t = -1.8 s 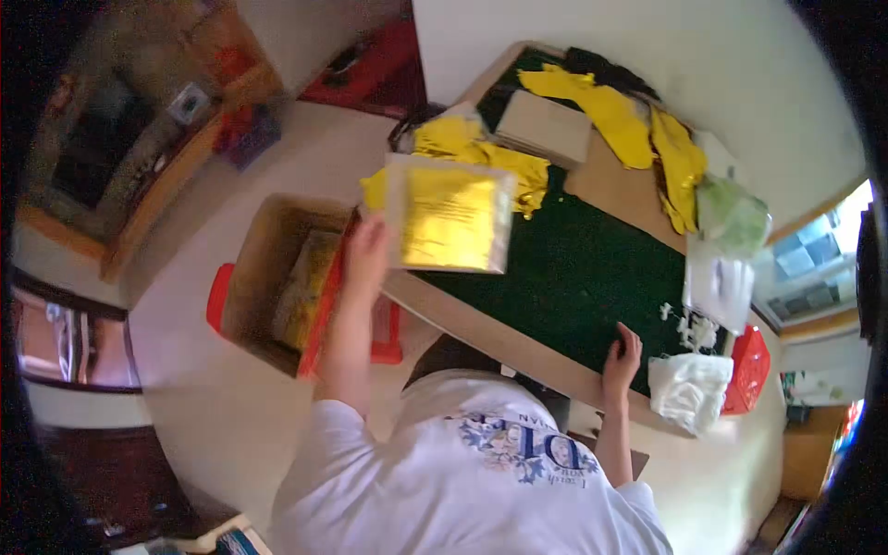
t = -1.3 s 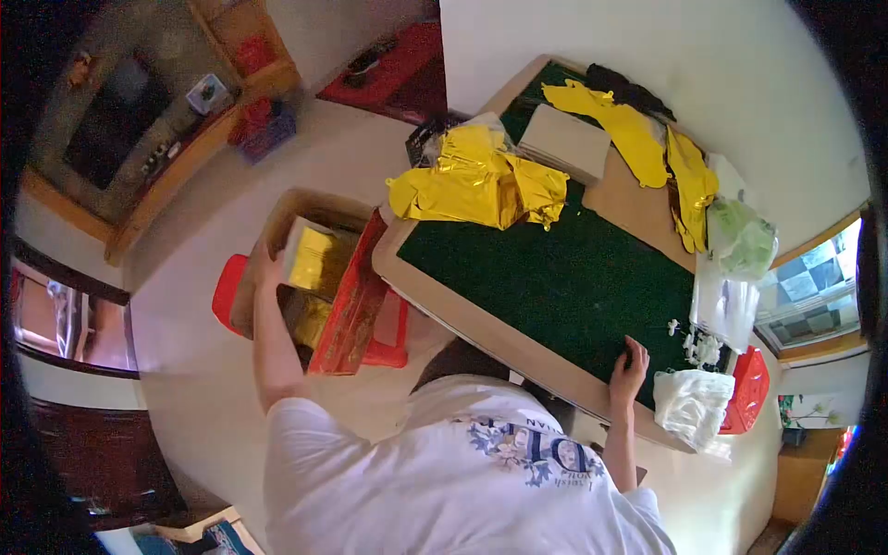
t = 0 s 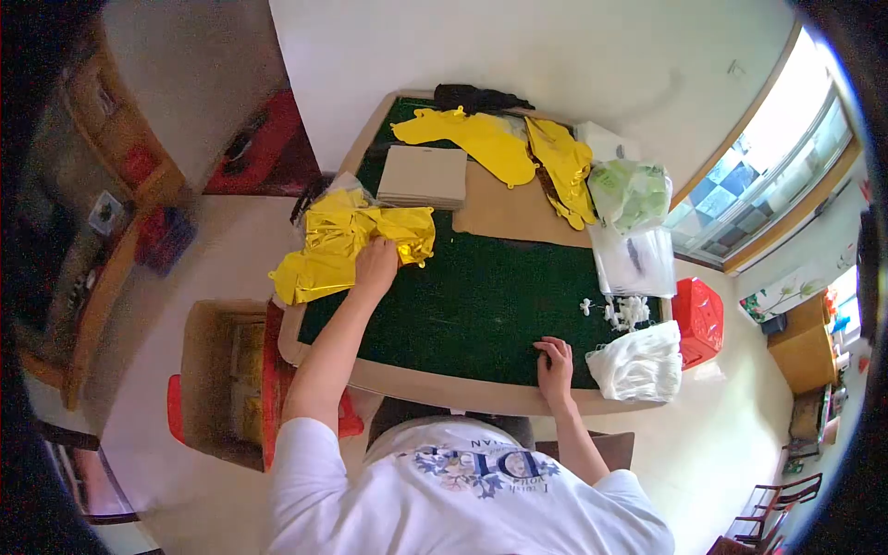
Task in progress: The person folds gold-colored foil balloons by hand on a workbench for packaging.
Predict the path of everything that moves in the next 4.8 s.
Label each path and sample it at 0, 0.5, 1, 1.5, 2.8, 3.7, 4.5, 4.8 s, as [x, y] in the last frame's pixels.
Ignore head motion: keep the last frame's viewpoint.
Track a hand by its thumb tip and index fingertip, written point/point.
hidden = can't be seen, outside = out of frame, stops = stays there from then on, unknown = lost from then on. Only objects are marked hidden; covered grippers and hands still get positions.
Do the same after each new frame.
gold foil letter A balloon: hidden hidden [393, 285] [472, 277] [465, 304] stops
bunch of gold foil balloons: [347, 247] [385, 262] [367, 221] [308, 202] [371, 239] [332, 216] [350, 230] [353, 245]
left hand: [394, 254]/[387, 251] [391, 233]/[380, 228] [330, 194]/[320, 199] [219, 124]/[211, 131] [350, 220]/[347, 219] [285, 179]/[280, 183] [368, 247]/[366, 250] [351, 266]/[355, 267]
right hand: [545, 354]/[539, 345] [458, 291]/[470, 271] [486, 288]/[482, 282] [556, 338]/[556, 331] stops

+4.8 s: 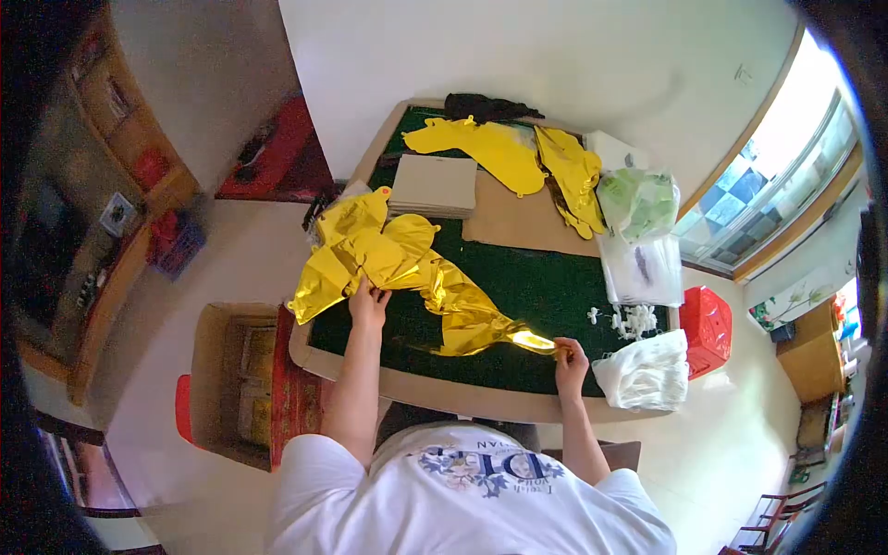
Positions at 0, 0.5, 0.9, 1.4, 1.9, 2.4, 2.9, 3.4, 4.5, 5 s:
gold foil letter A balloon: [472, 314] [470, 312] [467, 312] [468, 316] [474, 361] stops
bunch of gold foil balloons: [364, 253] [264, 189] [370, 246] [382, 236] [456, 194] [502, 208] [541, 230] [541, 217] [527, 214] [544, 211]
left hand: [361, 273]/[365, 274] [291, 195]/[290, 191] [397, 264]/[386, 262] [386, 247]/[383, 235] [439, 202]/[432, 181] [473, 214]/[479, 188] [446, 189]/[445, 158] [492, 180]/[437, 91] [535, 120]/[518, 106] [501, 279]/[511, 221]
right hand: [563, 347]/[557, 342] [560, 347]/[556, 342] [558, 346]/[554, 342] [561, 335]/[573, 309] [545, 201]/[566, 140] [583, 235]/[575, 151] [579, 146]/[584, 131] [572, 184]/[581, 164] [526, 147]/[536, 121] [557, 143]/[557, 124]

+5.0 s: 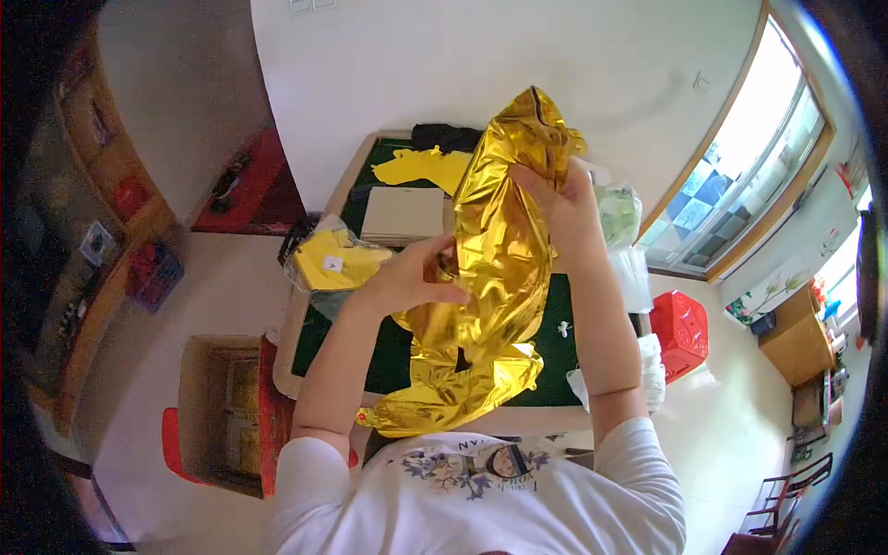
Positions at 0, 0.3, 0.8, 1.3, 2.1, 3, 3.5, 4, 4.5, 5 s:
gold foil letter A balloon: [447, 380] [447, 380] [447, 380] [447, 380] [447, 380] [448, 356] [459, 339] [486, 304] [484, 314] [481, 321]
bunch of gold foil balloons: [502, 236] [468, 253] [458, 290] [464, 312] [377, 279] [329, 265] stops
left hand: [467, 299]/[473, 247] [443, 257]/[443, 240] [435, 288]/[432, 275] [367, 269]/[405, 261] [365, 292]/[359, 280] [412, 324]/[418, 311] [433, 343]/[431, 325] [441, 339]/[443, 317] [433, 344]/[435, 319] [408, 316]/[402, 293]
right hand: [510, 174]/[510, 156] [515, 239]/[518, 192] [488, 293]/[482, 269] [500, 266]/[492, 257] [427, 309]/[430, 298] [502, 388]/[500, 375] [495, 350]/[491, 329] [505, 320]/[503, 300] [577, 329]/[580, 320] [551, 272]/[552, 260]

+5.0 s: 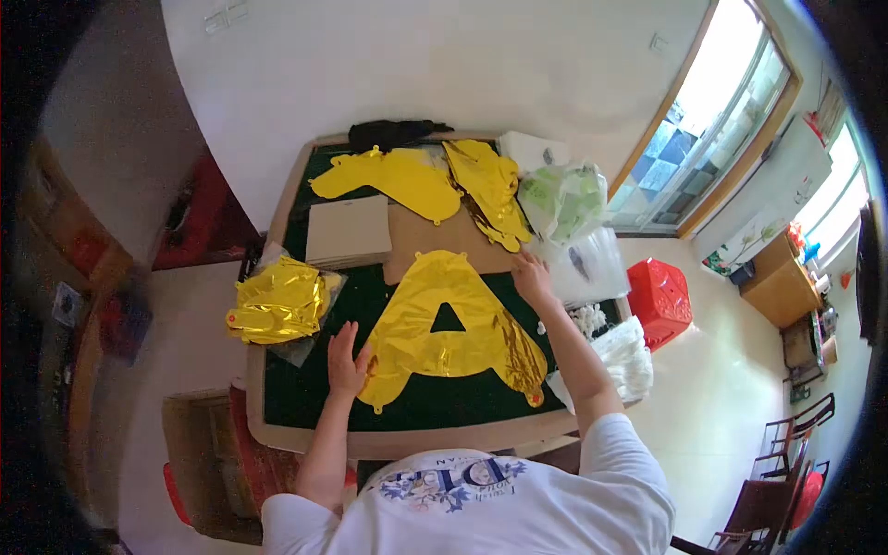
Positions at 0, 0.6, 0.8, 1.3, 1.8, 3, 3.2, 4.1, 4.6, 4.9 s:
wide gold foil letter balloon: [487, 189] [484, 179] [483, 190] [481, 188] [444, 262] [445, 316] stops
left hand: [367, 347]/[355, 323] [365, 347]/[357, 329] [366, 346]/[357, 328] [366, 337]/[356, 320] [416, 250]/[411, 246] [407, 338]/[401, 314] [407, 338]/[401, 314] [406, 321]/[399, 298] [454, 357]/[452, 330] [454, 356]/[453, 329]
right hand: [514, 270]/[515, 257] [494, 241]/[498, 231] [508, 194]/[512, 175] [538, 132]/[537, 113] [551, 227]/[589, 148] [485, 310]/[498, 288] [460, 331]/[462, 304] [493, 320]/[494, 298] [506, 324]/[507, 308] [506, 324]/[508, 308]

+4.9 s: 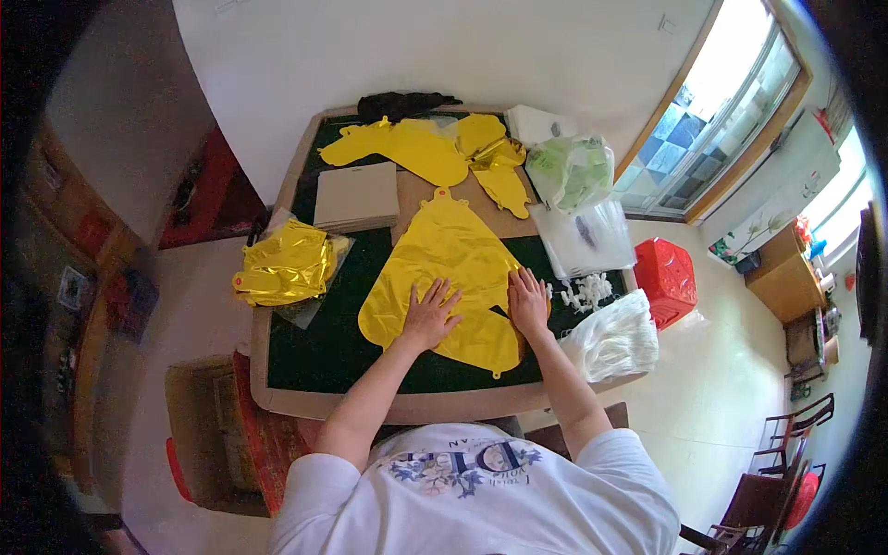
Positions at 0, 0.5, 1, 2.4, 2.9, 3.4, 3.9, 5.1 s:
long gold foil letter balloon: [404, 144] [404, 144] [404, 144] [398, 134] [398, 136] [394, 134] stops
left hand: [460, 319]/[459, 292] [461, 320]/[461, 292] [384, 286]/[380, 260] [372, 296]/[360, 272] [373, 297]/[362, 274] [372, 296]/[361, 276] stops
right hand: [512, 288]/[515, 272] [511, 288]/[514, 273] [522, 278]/[523, 263] [449, 161]/[451, 160] [443, 183]/[445, 178] [438, 177]/[442, 178] [435, 170]/[437, 170] [445, 165]/[446, 163]

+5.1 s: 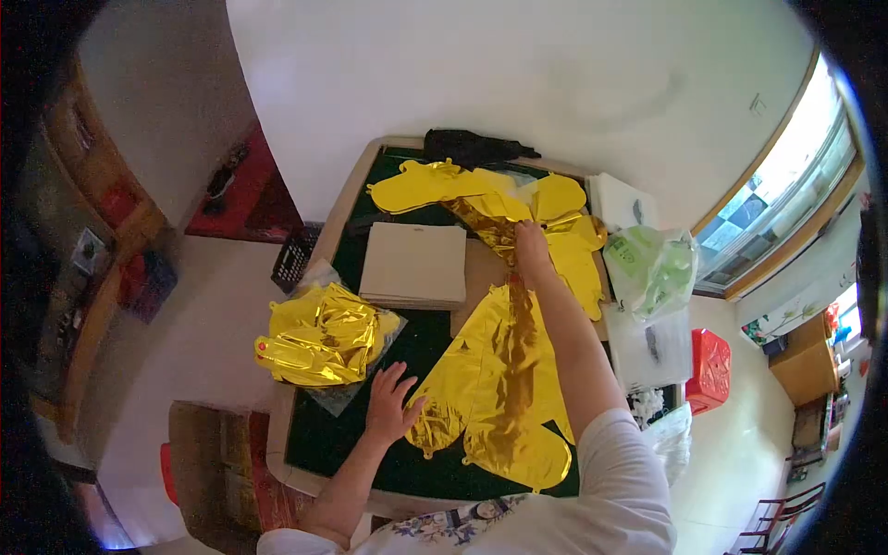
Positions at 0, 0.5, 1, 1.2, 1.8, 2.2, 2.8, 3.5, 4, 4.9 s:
long gold foil letter balloon: [465, 191] [455, 174] [424, 114] [435, 33] [490, 537] outside outside [580, 509] [541, 535] [526, 372]
left hand: [423, 399]/[413, 379] [423, 398]/[413, 380] [423, 398]/[411, 380] [424, 398]/[411, 381] [310, 442]/[352, 379] outside/[471, 554] [546, 521]/[530, 485] [510, 473]/[578, 463] [424, 503]/[517, 447] [490, 467]/[498, 459]
right hand: [520, 239]/[522, 236] [511, 169]/[510, 166] [477, 79]/[473, 71] [519, 19]/[512, 10] [786, 446]/[796, 402] unknown

